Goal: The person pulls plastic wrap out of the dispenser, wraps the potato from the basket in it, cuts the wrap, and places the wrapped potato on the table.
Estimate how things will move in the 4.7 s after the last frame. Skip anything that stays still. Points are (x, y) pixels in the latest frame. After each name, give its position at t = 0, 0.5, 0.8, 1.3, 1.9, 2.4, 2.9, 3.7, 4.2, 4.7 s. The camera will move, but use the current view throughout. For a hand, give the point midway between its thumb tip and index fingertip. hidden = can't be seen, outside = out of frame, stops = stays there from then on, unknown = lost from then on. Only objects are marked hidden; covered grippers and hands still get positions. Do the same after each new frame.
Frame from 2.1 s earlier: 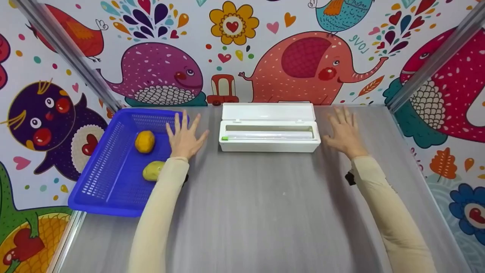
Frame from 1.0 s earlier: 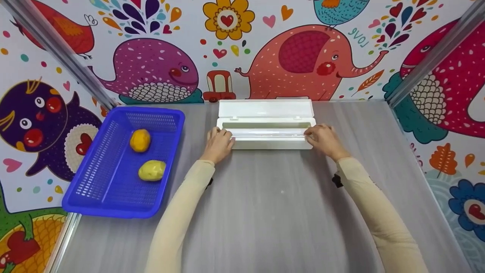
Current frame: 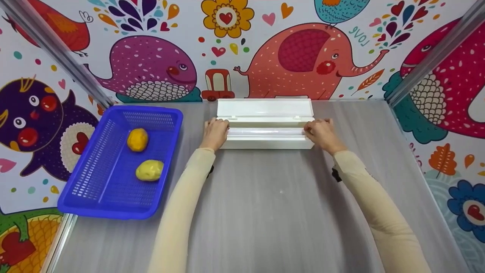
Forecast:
clear plastic wrap sheet: (266, 132) (266, 129) (266, 129) (266, 129) (266, 128) (266, 128) (266, 127) (267, 126) (267, 121) (267, 110)
left hand: (228, 132) (226, 129) (226, 127) (226, 127) (225, 126) (223, 126) (224, 124) (223, 121) (222, 114) (222, 110)
right hand: (305, 135) (305, 131) (306, 131) (306, 130) (307, 130) (309, 129) (310, 127) (312, 123) (312, 113) (314, 105)

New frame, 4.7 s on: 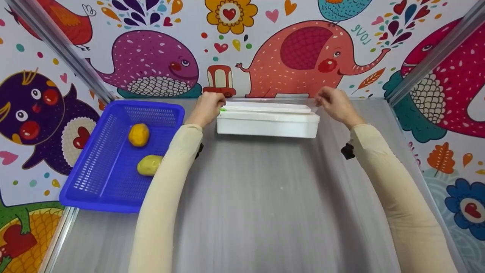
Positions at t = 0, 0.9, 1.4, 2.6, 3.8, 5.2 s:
clear plastic wrap sheet: (269, 107) (271, 108) (271, 108) (274, 101) (274, 92) (275, 79)
left hand: (225, 106) (226, 105) (226, 106) (226, 90) (228, 74) (224, 53)
right hand: (315, 103) (318, 106) (319, 105) (324, 91) (328, 77) (332, 57)

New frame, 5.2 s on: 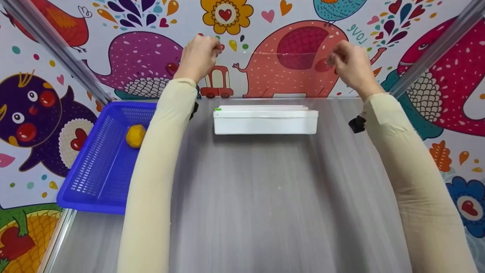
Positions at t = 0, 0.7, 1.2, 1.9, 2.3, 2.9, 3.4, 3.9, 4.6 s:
clear plastic wrap sheet: (271, 80) (269, 66) (271, 77) (273, 77) (273, 73) (272, 67) (272, 68) (276, 90) (272, 144)
left hand: (220, 54) (214, 35) (220, 54) (220, 53) (220, 40) (217, 29) (216, 34) (218, 75) (219, 167)
right hand: (327, 57) (330, 35) (332, 53) (336, 50) (338, 40) (341, 29) (340, 34) (346, 72) (328, 159)

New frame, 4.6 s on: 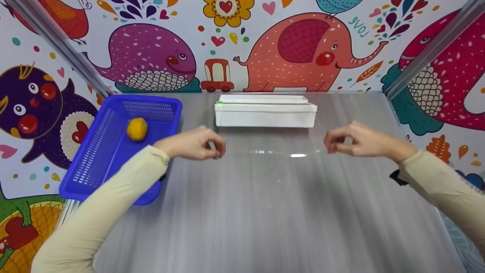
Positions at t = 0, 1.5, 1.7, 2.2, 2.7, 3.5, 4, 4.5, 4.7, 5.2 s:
white plastic wrap dispenser: (266, 111) (266, 122) stops
clear plastic wrap sheet: (271, 136) (266, 173) stops
yellow-green potato: (150, 159) (150, 159) (150, 159) (150, 159) (150, 159) (150, 159) (150, 159) (151, 157) (151, 154) (153, 133)
left hand: (219, 159) (226, 208) (228, 206) (227, 206) (225, 205) (208, 185) (164, 147) (154, 159) (154, 157) (157, 137)
right hand: (327, 152) (308, 205) (307, 207) (309, 208) (308, 209) (307, 209) (306, 209) (306, 208) (306, 207) (310, 205)

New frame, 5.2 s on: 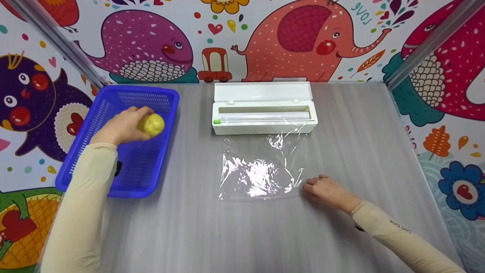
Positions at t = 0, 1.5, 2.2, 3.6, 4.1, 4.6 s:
yellow-green potato: (149, 125) (266, 175) stops
left hand: (153, 129) (272, 177) (251, 189) (230, 203) (233, 204) (232, 194)
right hand: (308, 196) (303, 197) (307, 194) (310, 189) (311, 186) (310, 181)

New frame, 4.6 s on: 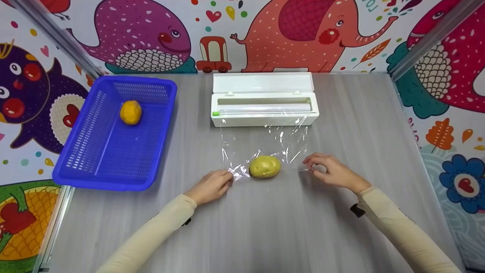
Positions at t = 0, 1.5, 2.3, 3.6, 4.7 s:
clear plastic wrap sheet: (264, 152) (266, 151) (267, 151) (266, 148) (265, 142)
yellow-green potato: (264, 167) (264, 167) (264, 167) (266, 160) (265, 151)
left hand: (231, 187) (231, 170) (232, 169) (258, 166) (258, 156)

